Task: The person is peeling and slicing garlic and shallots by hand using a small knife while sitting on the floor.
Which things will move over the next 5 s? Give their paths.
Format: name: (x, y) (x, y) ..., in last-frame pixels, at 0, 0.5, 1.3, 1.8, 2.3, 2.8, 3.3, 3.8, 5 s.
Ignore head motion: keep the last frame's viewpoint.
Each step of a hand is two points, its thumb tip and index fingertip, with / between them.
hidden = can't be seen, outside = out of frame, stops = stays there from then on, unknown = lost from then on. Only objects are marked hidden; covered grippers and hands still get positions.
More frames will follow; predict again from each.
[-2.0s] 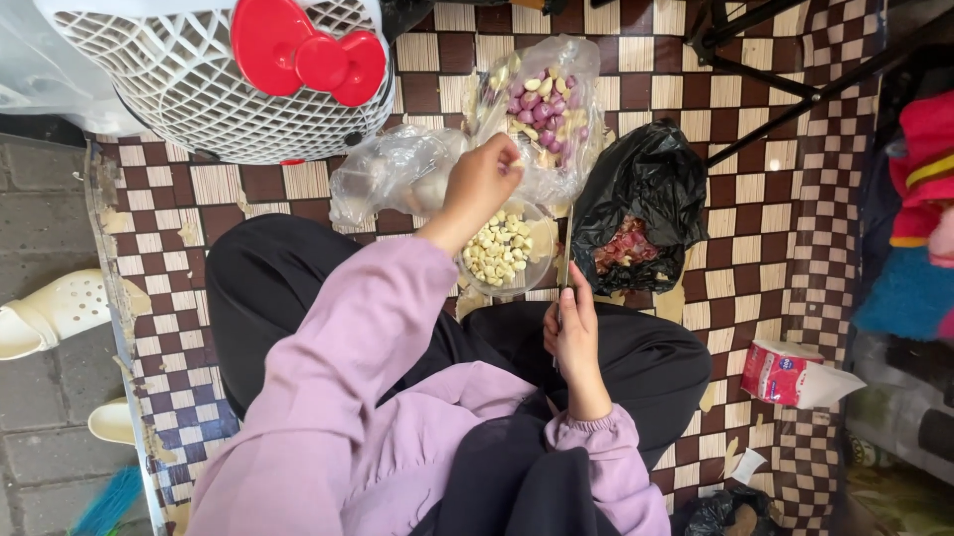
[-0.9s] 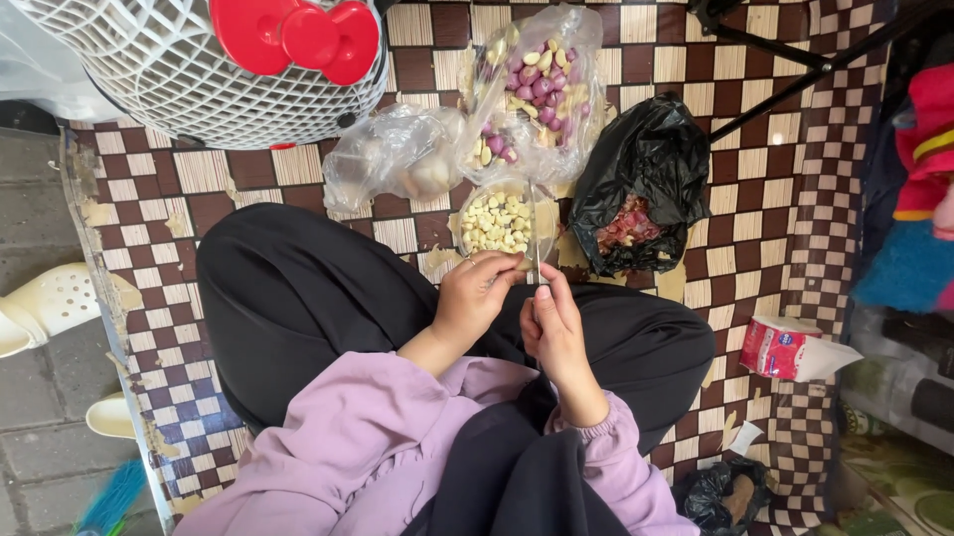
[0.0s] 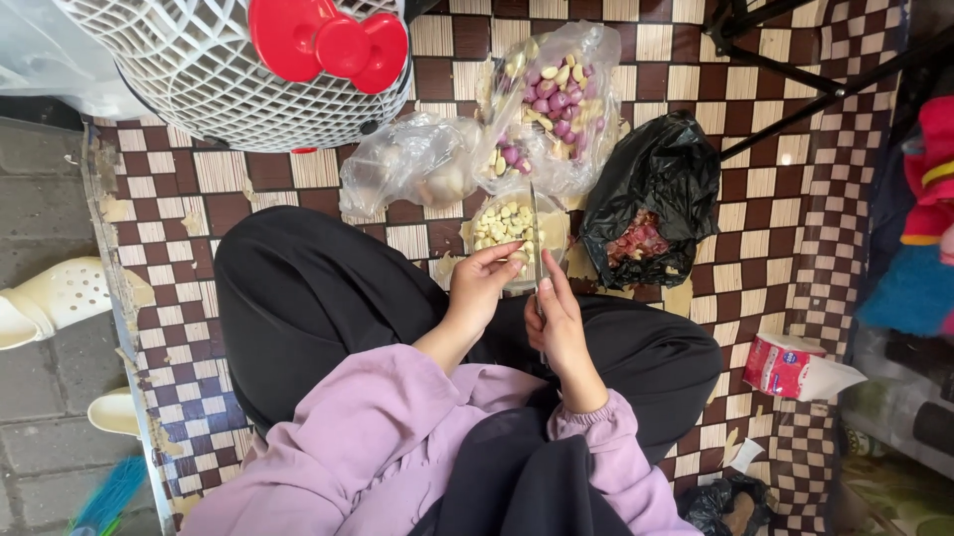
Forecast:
small kitchen knife: (537, 253) (534, 266) (536, 257) (540, 248) (540, 258) (538, 262) (538, 261) (542, 254) (559, 253)
peeled garlic clove: (519, 259) (531, 260) (537, 260) (531, 259) (518, 247) (539, 259) (539, 258) (545, 248) hidden
left hand: (520, 266)/(517, 243) (529, 265)/(522, 251) (531, 264)/(525, 250) (532, 262)/(529, 248) (519, 255)/(517, 236) (531, 254)/(527, 237) (533, 253)/(526, 238) (540, 256)/(538, 245) (508, 142)/(514, 140)
right hand: (550, 279)/(542, 253) (541, 283)/(531, 260) (547, 272)/(535, 261) (553, 262)/(537, 252) (551, 270)/(550, 246) (545, 273)/(536, 250) (545, 275)/(535, 252) (548, 262)/(538, 249) (570, 270)/(564, 249)

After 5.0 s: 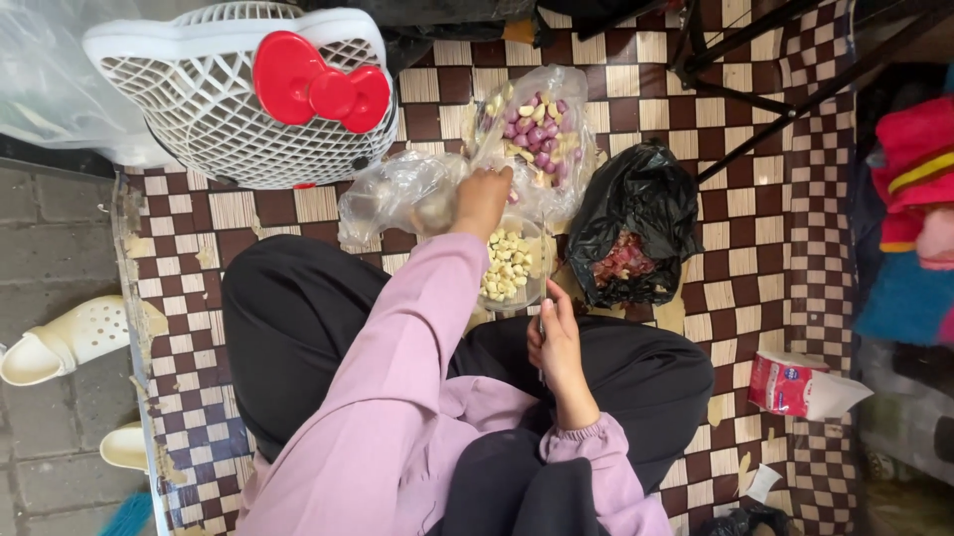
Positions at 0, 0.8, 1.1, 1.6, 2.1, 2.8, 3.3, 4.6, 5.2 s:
small kitchen knife: (543, 283) (535, 299) (530, 299) (531, 286) (514, 288) (530, 289) (548, 285) (522, 289) (524, 295)
left hand: (496, 183)/(502, 181) (524, 290)/(521, 279) (518, 300)/(517, 290) (515, 295)/(513, 283) (509, 293)/(509, 287) (515, 295)/(510, 284) (492, 202)/(498, 191) (514, 294)/(513, 283) (510, 290)/(509, 282)
right hand: (553, 299)/(548, 279) (541, 311)/(532, 285) (537, 312)/(527, 293) (543, 304)/(539, 279) (522, 313)/(517, 289) (535, 301)/(533, 281) (550, 300)/(557, 275) (529, 315)/(523, 286) (532, 310)/(526, 283)

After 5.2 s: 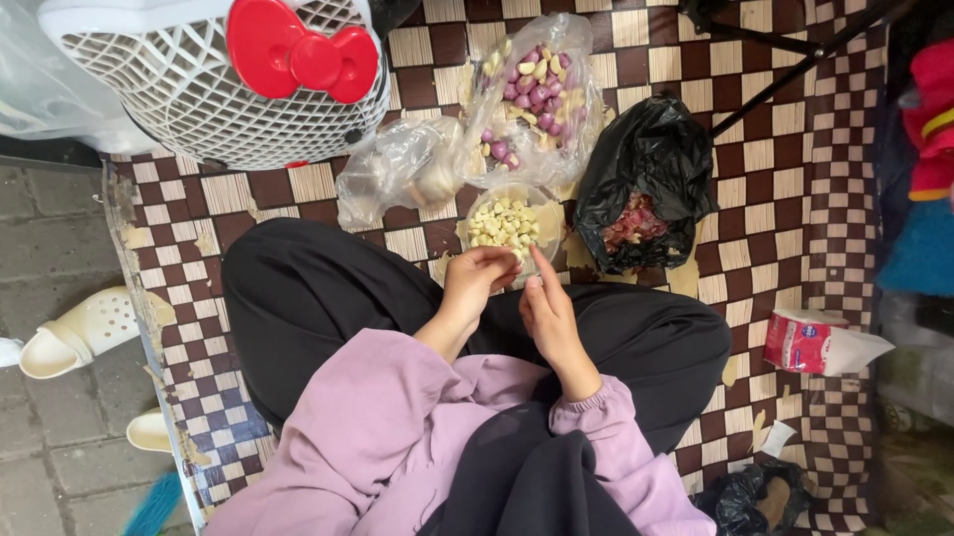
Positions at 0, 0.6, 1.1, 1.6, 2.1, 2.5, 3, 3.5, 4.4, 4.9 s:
small kitchen knife: (526, 262) (511, 250) (525, 252) (542, 245) (550, 240) (543, 248) (529, 263) (530, 246) (519, 252) (529, 248)
left hand: (512, 258)/(510, 250) (511, 260)/(510, 258) (519, 255)/(509, 244) (500, 161)/(505, 134) (475, 141)/(473, 128) (523, 215)/(518, 201) (524, 264)/(512, 250) (522, 271)/(521, 258) (517, 262)/(510, 250) (525, 269)/(524, 266)
right hand: (535, 278)/(527, 250) (518, 275)/(515, 256) (526, 261)/(525, 242) (551, 262)/(553, 235) (559, 264)/(558, 237) (555, 267)/(550, 238) (533, 280)/(522, 259) (545, 271)/(524, 260) (535, 276)/(522, 258) (544, 272)/(526, 262)

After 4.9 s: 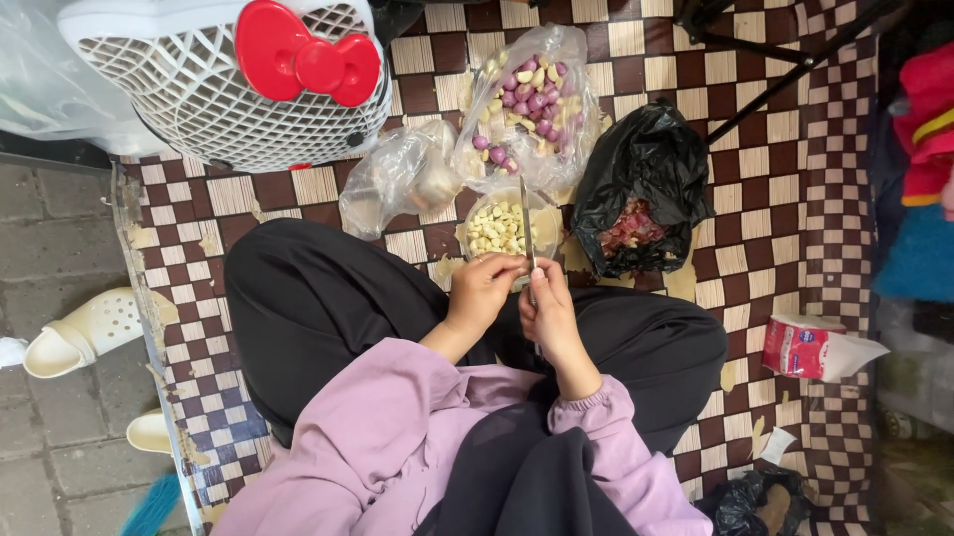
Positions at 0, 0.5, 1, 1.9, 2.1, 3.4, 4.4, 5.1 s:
small kitchen knife: (529, 247) (530, 245) (542, 243) (573, 236) (561, 264) (522, 256) (530, 256) (559, 250)
peeled garlic clove: hidden hidden hidden (556, 188) (554, 246) (524, 254) (532, 253) hidden
left hand: (525, 268)/(524, 264) (517, 268)/(513, 255) (500, 148)/(504, 126) (556, 194)/(550, 179) (545, 250)/(544, 239) (516, 260)/(513, 252) (520, 265)/(520, 255) (510, 178)/(518, 158)
right hand: (544, 270)/(526, 260) (543, 261)/(532, 251) (548, 260)/(552, 238) (580, 263)/(580, 231) (567, 279)/(562, 245) (533, 281)/(525, 252) (532, 263)/(527, 253) (564, 261)/(567, 237)

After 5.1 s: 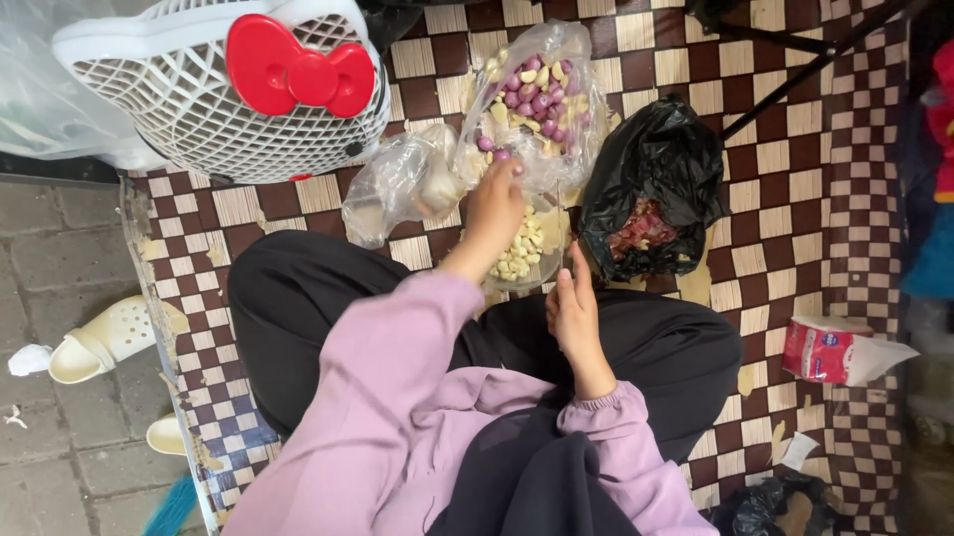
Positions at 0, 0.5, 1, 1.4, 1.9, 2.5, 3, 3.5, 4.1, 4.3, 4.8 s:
small kitchen knife: (565, 261) (571, 249) (576, 251) (579, 256) (546, 277) (537, 264) (550, 279) (557, 271) (534, 272) stops
peeled garlic clove: hidden hidden hidden (553, 157) (537, 260) (546, 276) (552, 281) (533, 276) stops
left hand: (515, 188)/(522, 168) (522, 102)/(521, 110) (512, 114)/(519, 105) (554, 174)/(559, 148) (530, 271)/(529, 250) (532, 277)/(534, 273) (544, 285)/(542, 276) (523, 273)/(527, 270) (525, 268)/(525, 268) (528, 273)/(528, 269) (530, 281)/(531, 276)
right hand: (569, 272)/(573, 247) (577, 273)/(578, 246) (582, 277)/(582, 248) (585, 278)/(583, 248) (553, 300)/(548, 263) (550, 299)/(549, 269) (556, 288)/(548, 279) (568, 277)/(558, 273) (540, 295)/(533, 267) (541, 294)/(537, 266) (541, 294)/(539, 273)

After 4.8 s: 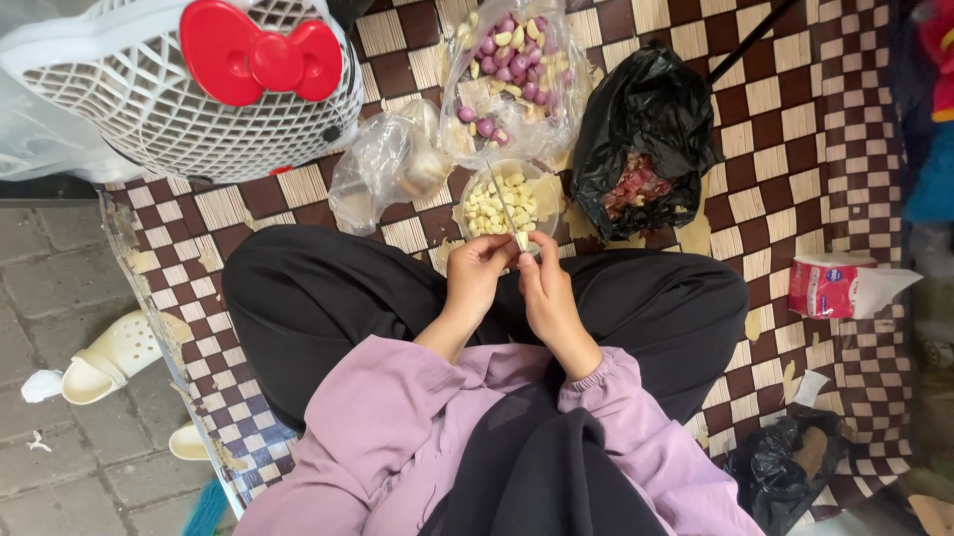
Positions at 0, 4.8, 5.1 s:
small kitchen knife: (514, 231) (573, 219) (569, 221)
left hand: (514, 245)/(515, 240) outside outside
right hand: (525, 256)/(521, 236) (578, 240)/(583, 211) (575, 242)/(580, 213)

